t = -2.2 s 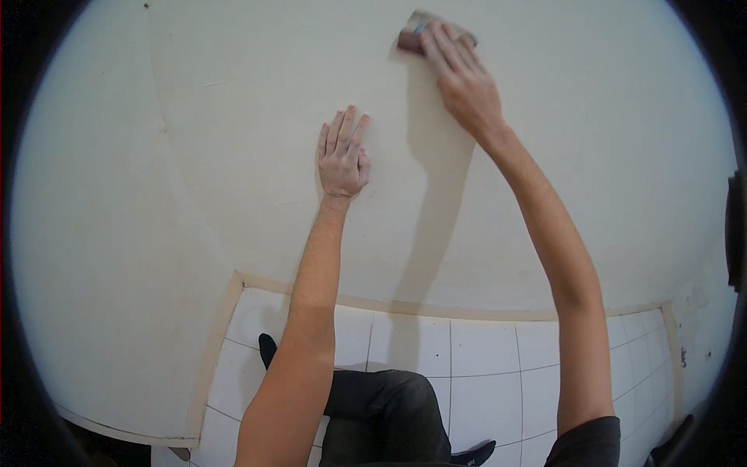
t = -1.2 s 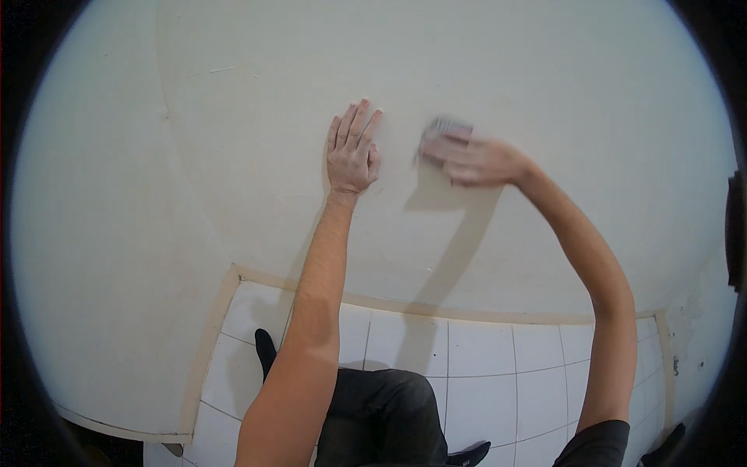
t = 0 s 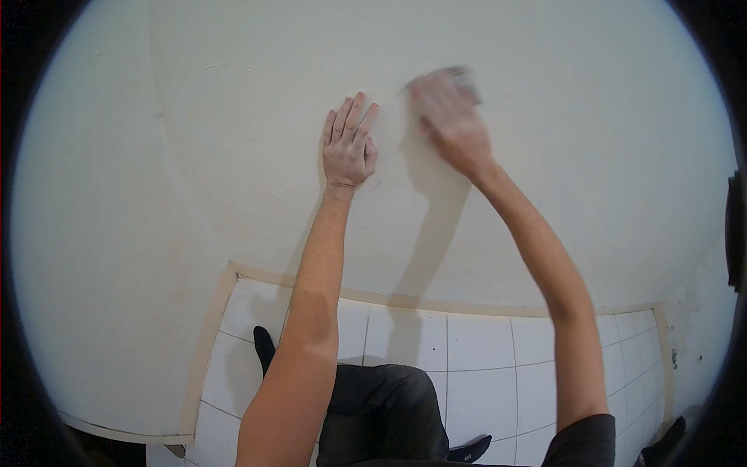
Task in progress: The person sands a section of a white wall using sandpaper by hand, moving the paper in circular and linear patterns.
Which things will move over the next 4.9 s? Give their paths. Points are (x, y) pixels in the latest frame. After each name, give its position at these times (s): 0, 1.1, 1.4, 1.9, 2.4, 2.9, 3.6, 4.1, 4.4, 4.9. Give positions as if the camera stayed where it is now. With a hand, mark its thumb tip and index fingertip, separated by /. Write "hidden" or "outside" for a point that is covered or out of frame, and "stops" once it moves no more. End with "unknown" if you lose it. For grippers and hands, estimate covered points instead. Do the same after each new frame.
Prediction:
folded brown sandpaper: (449, 88) (431, 135) (457, 68) (407, 173) (428, 195) (483, 72) (460, 67) (436, 143) (413, 106) (404, 124)
right hand: (422, 135)/(413, 101) (435, 158)/(414, 138) (455, 107)/(437, 76) (422, 193)/(392, 179) (446, 215)/(424, 203) (458, 117)/(443, 81) (449, 113)/(431, 81) (426, 175)/(408, 153) (371, 146)/(359, 112) (362, 167)/(353, 133)

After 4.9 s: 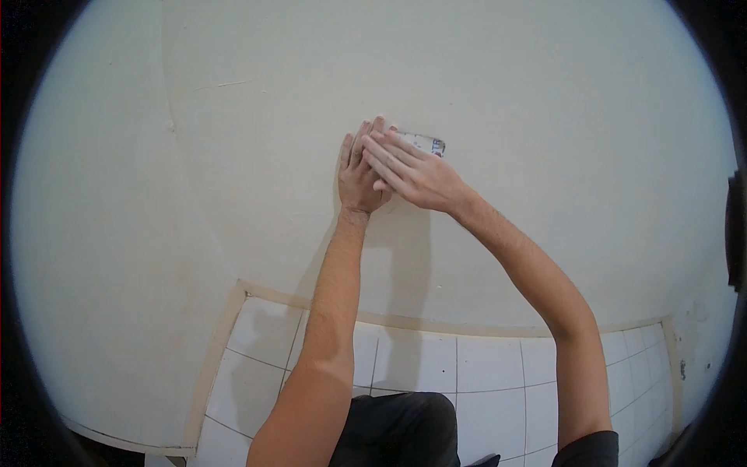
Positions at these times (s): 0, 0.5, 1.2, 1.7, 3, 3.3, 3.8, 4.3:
folded brown sandpaper: (420, 148) (425, 184) (479, 112) (453, 133) (494, 108) (485, 108) (484, 78) (459, 124)
left hand: (394, 160)/(391, 128) (381, 162)/(392, 127) (382, 165)/(395, 127) (378, 166)/(390, 128) stops
right hand: (377, 191)/(369, 156) (386, 218)/(375, 187) (433, 133)/(436, 88) (440, 164)/(415, 139) (486, 135)/(474, 101) (486, 121)/(487, 113) (488, 105)/(475, 89) (460, 145)/(450, 123)

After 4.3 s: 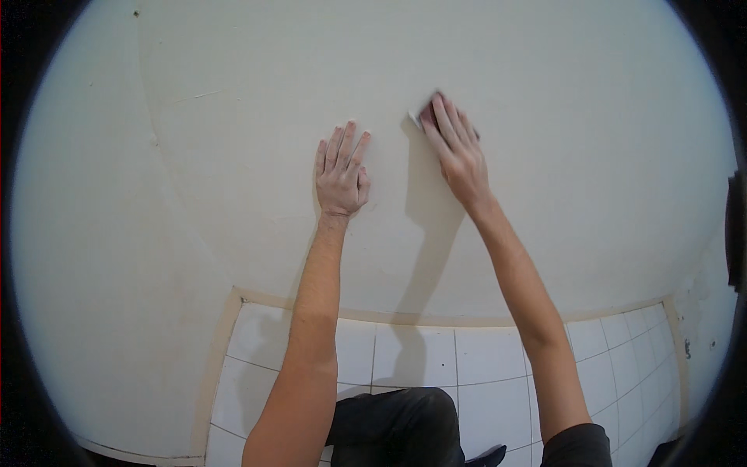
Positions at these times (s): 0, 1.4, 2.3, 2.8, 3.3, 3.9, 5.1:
folded brown sandpaper: (437, 117) (416, 122) (443, 144) (433, 149) (439, 164) (388, 92) (364, 74)
left hand: (357, 169)/(367, 132) (356, 169)/(365, 132) (407, 174)/(426, 142) (418, 181)/(445, 156) (422, 172)/(450, 167) (387, 114)/(395, 85) (359, 100)/(371, 74)
right hand: (439, 138)/(426, 117) (419, 150)/(405, 129) (435, 170)/(424, 149) (435, 181)/(417, 158) (422, 206)/(422, 184) (469, 191)/(480, 159) (469, 191)/(481, 159)

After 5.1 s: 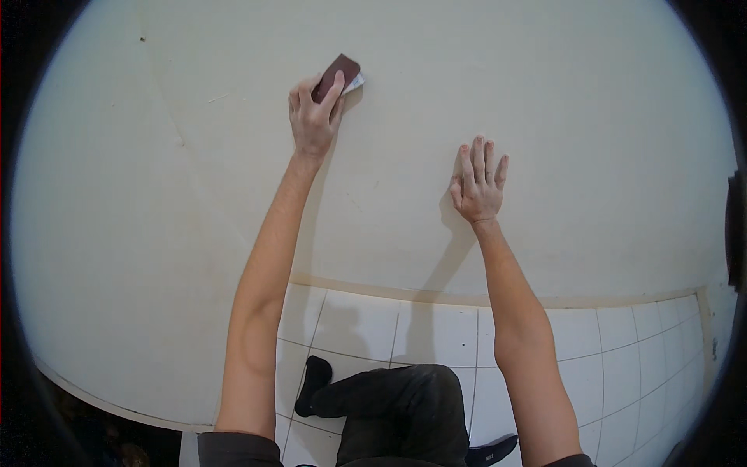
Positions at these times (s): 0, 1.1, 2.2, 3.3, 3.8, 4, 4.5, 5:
folded brown sandpaper: (337, 79) (352, 93) (331, 96) (342, 70) (343, 61) (348, 142) (332, 89) (350, 134)
left hand: (339, 103)/(341, 79) (356, 109)/(355, 90) (337, 116)/(335, 88) (348, 89)/(362, 57) (350, 90)/(361, 48) (354, 164)/(360, 127) (333, 126)/(341, 76) (355, 153)/(360, 118)

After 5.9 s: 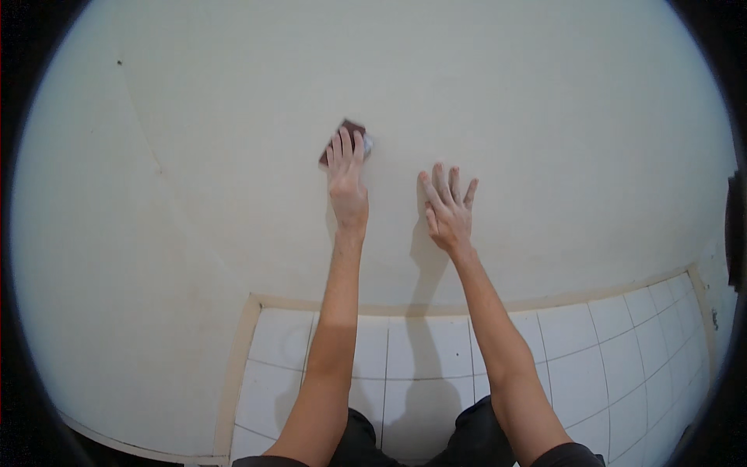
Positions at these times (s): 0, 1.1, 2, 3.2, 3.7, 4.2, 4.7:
folded brown sandpaper: (347, 144) (342, 138) (354, 198) (339, 216) (335, 158) (342, 147) (350, 202)
left hand: (349, 173)/(358, 134) (350, 172)/(363, 137) (377, 215)/(368, 188) (360, 221)/(340, 199) (359, 182)/(346, 151) (367, 177)/(352, 143) (368, 221)/(356, 196)
right hand: (429, 206)/(423, 172) (426, 216)/(421, 187) (427, 218)/(419, 186) (423, 221)/(416, 188) stops

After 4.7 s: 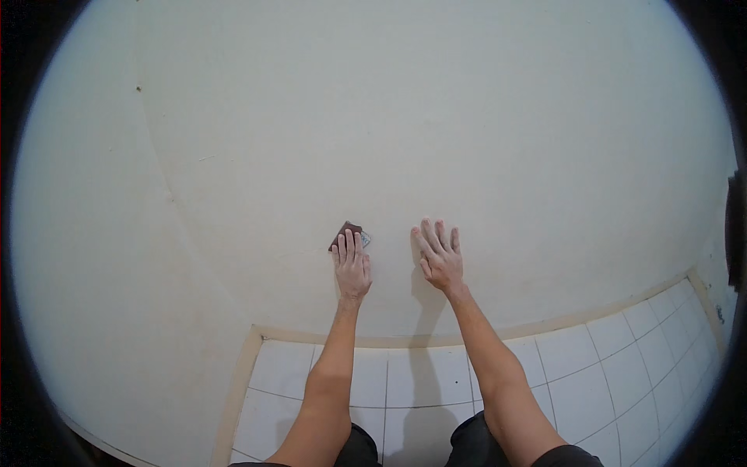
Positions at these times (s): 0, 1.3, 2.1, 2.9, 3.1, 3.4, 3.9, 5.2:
folded brown sandpaper: (349, 238) (334, 185) (340, 239) (337, 210) (341, 209) (337, 212) (336, 203) (333, 186)
left hand: (366, 257)/(355, 232) (359, 213)/(343, 181) (358, 255)/(347, 230) (346, 229)/(338, 205) (345, 229)/(339, 204) (343, 229)/(338, 205) (343, 221)/(341, 194) (359, 217)/(339, 187)

